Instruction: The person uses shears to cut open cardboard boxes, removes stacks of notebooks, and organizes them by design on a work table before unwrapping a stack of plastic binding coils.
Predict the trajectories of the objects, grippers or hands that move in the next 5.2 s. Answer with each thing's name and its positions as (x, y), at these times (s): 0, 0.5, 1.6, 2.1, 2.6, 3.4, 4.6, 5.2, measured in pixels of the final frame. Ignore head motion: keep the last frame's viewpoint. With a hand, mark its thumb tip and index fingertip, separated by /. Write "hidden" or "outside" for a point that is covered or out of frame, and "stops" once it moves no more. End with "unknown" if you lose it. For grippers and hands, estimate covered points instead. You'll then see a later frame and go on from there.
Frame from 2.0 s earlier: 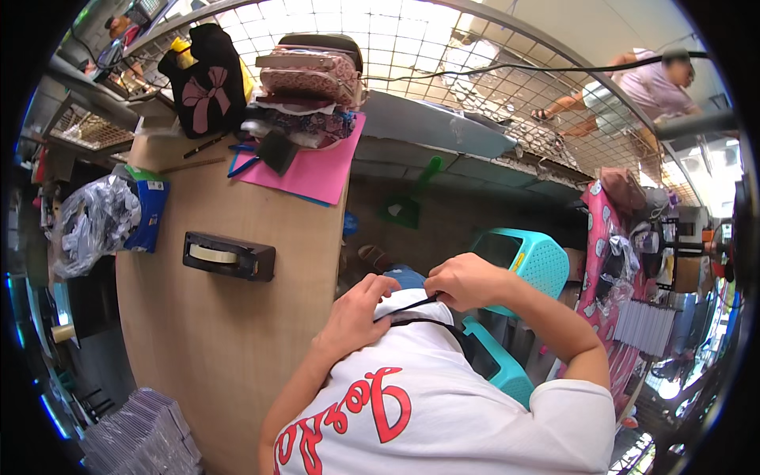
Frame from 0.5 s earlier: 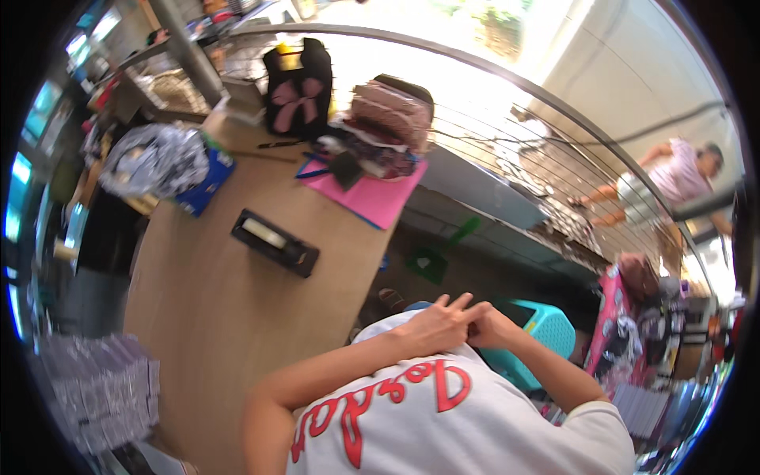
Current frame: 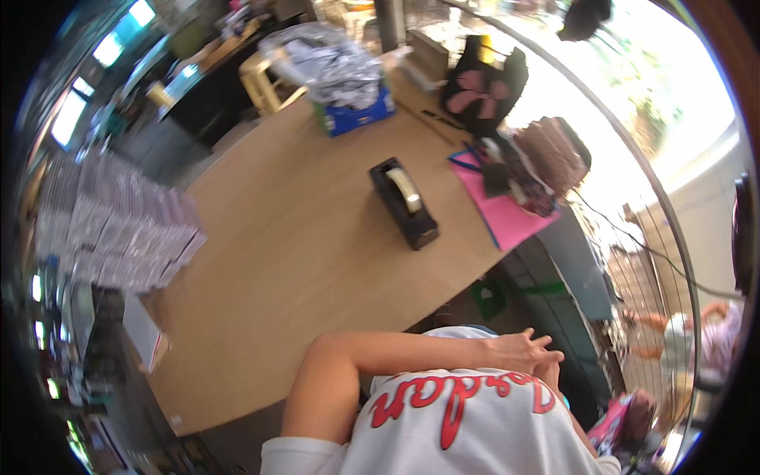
blue-handled scissors: hidden hidden hidden hidden (469, 135) (516, 201) (292, 299) (168, 403)
black tape dispenser: (404, 203) (404, 203) (404, 203) (404, 203) (404, 203) (413, 152) hidden hidden
left hand: (529, 371)/(536, 364) (547, 340)/(553, 325) (367, 408)/(357, 404) (367, 394)/(348, 385) (367, 356)/(340, 343) (445, 185)/(398, 161) unknown
right hand: (520, 362)/(523, 347) (498, 330)/(495, 306) (485, 172)/(481, 168) (468, 147)/(471, 140) (467, 120)/(463, 124) (537, 187)/(512, 172) (294, 302)/(301, 289) (168, 404)/(166, 401)

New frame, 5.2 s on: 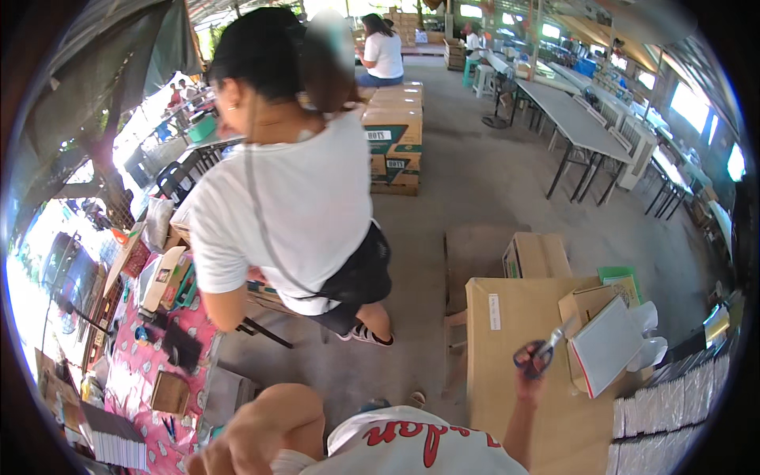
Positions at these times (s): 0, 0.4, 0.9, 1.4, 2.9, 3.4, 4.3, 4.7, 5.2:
blue-handled scissors: (540, 351) (462, 249) (460, 193) (400, 133) hidden (335, 154) (253, 160) (214, 181) (201, 190)
empty open cardboard box: hidden hidden (285, 184) (285, 184) (354, 78) (345, 71) hidden hidden (338, 101)
pack of clear plastic sleeves: hidden hidden (201, 217) (201, 217) (201, 217) (201, 217) (201, 217) (201, 213) (186, 203)
left hand: outside (359, 264)/(409, 240) (385, 182)/(384, 185) (362, 170)/(349, 168) (372, 89)/(371, 87) (356, 88)/(352, 80) (212, 228)/(207, 239) (223, 219)/(223, 234) (195, 200)/(197, 213)
right hand: (542, 361)/(541, 342) (482, 252)/(450, 253) (472, 185)/(455, 191) (401, 128)/(396, 135) (393, 145)/(398, 146) (346, 150)/(347, 152) (257, 159)/(259, 158) (218, 179)/(218, 178) (200, 194)/(203, 192)

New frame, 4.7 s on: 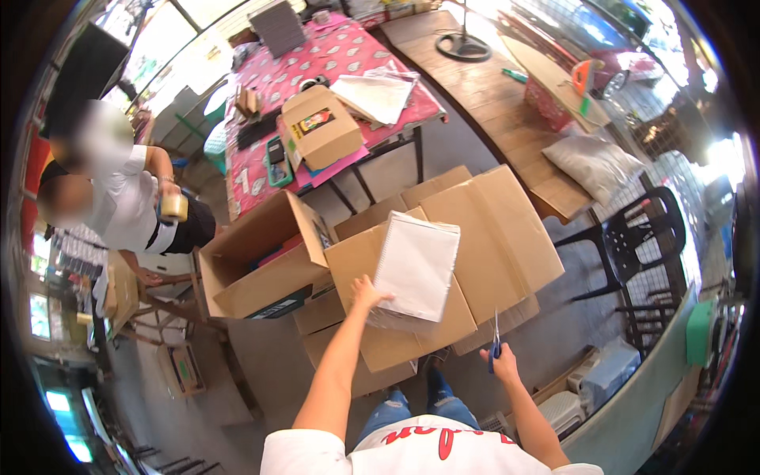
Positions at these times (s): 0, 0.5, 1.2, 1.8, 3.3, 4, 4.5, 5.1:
blue-handled scissors: (495, 344) (523, 310) (480, 341) (490, 331) (393, 375) (400, 378) (341, 385) (399, 403)
pack of clear plastic sleeves: (417, 268) (492, 257) (505, 250) stops
taped cardboard box of notebooks: (394, 292) (394, 292) (404, 289) (411, 292) (373, 310) (383, 310) (360, 315) (362, 345)
left hand: (390, 298)/(360, 275) (492, 280)/(470, 269) (391, 336)/(378, 322) (365, 351)/(382, 362) (318, 327)/(298, 309) (319, 338)/(308, 312) (304, 303)/(297, 287) (310, 388)/(302, 375)
right hand: (480, 355)/(494, 356) (514, 300)/(518, 308) (471, 347)/(483, 344) (477, 328)/(493, 332) (377, 376)/(387, 379) (385, 374)/(403, 385) (330, 377)/(339, 388) (385, 401)/(402, 411)

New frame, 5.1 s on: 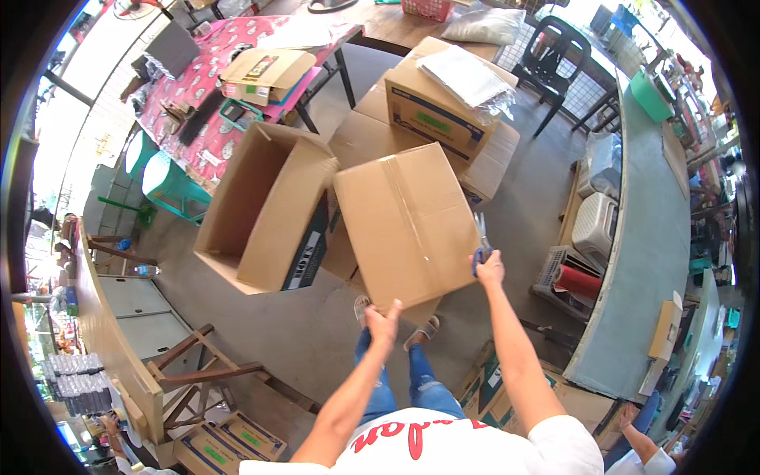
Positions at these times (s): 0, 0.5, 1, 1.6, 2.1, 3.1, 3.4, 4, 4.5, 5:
blue-handled scissors: (482, 247) (454, 302) (428, 344) (377, 361) (377, 361) (354, 359) (354, 361) (340, 354) (369, 353) (396, 312)
taped cardboard box of notebooks: (407, 226) (393, 251) (381, 262) (383, 263) (383, 263) (383, 263) (383, 263) (383, 263) (377, 262) (372, 263)
left hand: (400, 302)/(379, 305) (342, 305)/(339, 309) (318, 301)/(312, 311) (326, 305)/(331, 310) (323, 307)/(328, 313) (315, 301)/(327, 309) (331, 303)/(336, 307) (331, 306)/(335, 308) (332, 303)/(338, 304) (268, 282)/(286, 279)
right hand: (471, 255)/(490, 253) (439, 306)/(459, 311) (409, 345)/(424, 353) (363, 374)/(387, 369) (367, 374)/(389, 368) (346, 371)/(364, 376) (350, 356)/(346, 366) (335, 344)/(335, 351) (356, 353)/(371, 358) (381, 314)/(403, 321)

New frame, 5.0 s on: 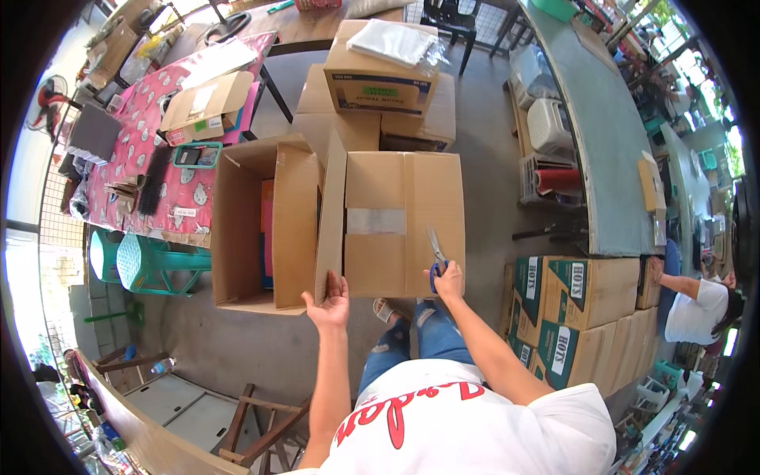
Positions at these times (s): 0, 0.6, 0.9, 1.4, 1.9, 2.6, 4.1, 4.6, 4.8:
blue-handled scissors: (437, 261) (392, 191) (390, 173) (432, 101) (484, 225) (434, 201) (403, 229) (194, 435) (176, 420)
taped cardboard box of notebooks: (401, 223) (410, 220) (410, 216) (421, 218) (425, 221) (403, 250) stops
clear plastic sheet: (375, 221) (375, 221) (375, 221) (375, 221) (375, 221) (399, 250) (370, 244) (197, 414) (195, 451)
left hand: (310, 287)/(326, 277) (421, 252)/(408, 240) (444, 248)/(432, 238) (521, 274)/(511, 248) (422, 246)/(414, 228) (367, 332)/(372, 279) (440, 306)/(390, 264) (223, 441)/(211, 430) (210, 469)/(208, 460)
right hand: (425, 269)/(446, 266) (375, 184)/(389, 210) (378, 167)/(397, 186) (419, 102)/(444, 111) (476, 224)/(484, 226) (436, 200)/(432, 192) (389, 240)/(400, 222) (198, 443)/(191, 432) (190, 429)/(182, 420)

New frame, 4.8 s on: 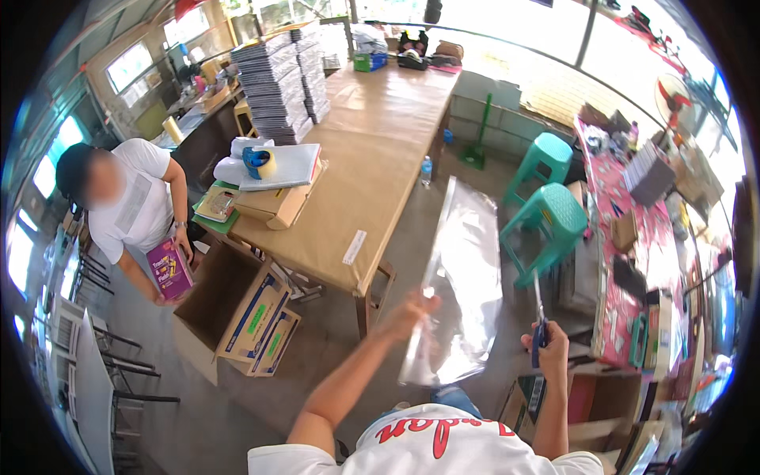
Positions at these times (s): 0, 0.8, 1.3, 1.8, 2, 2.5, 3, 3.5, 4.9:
blue-handled scissors: (540, 327) (408, 204) (348, 206) hidden hidden hidden hidden hidden hidden
clear plastic sheet: (457, 285) (340, 222) (349, 214) hidden hidden hidden hidden hidden hidden
left hand: (436, 301)/(436, 293) (316, 227)/(303, 216) (311, 224)/(293, 221) (528, 238)/(527, 206) (562, 400)/(585, 376) outside (532, 462)/(538, 449) (533, 467)/(529, 458) outside
right hand: (524, 338)/(536, 333) (420, 215)/(419, 203) (360, 228)/(356, 219) (497, 409)/(507, 414) (453, 473)/outside outside outside outside outside

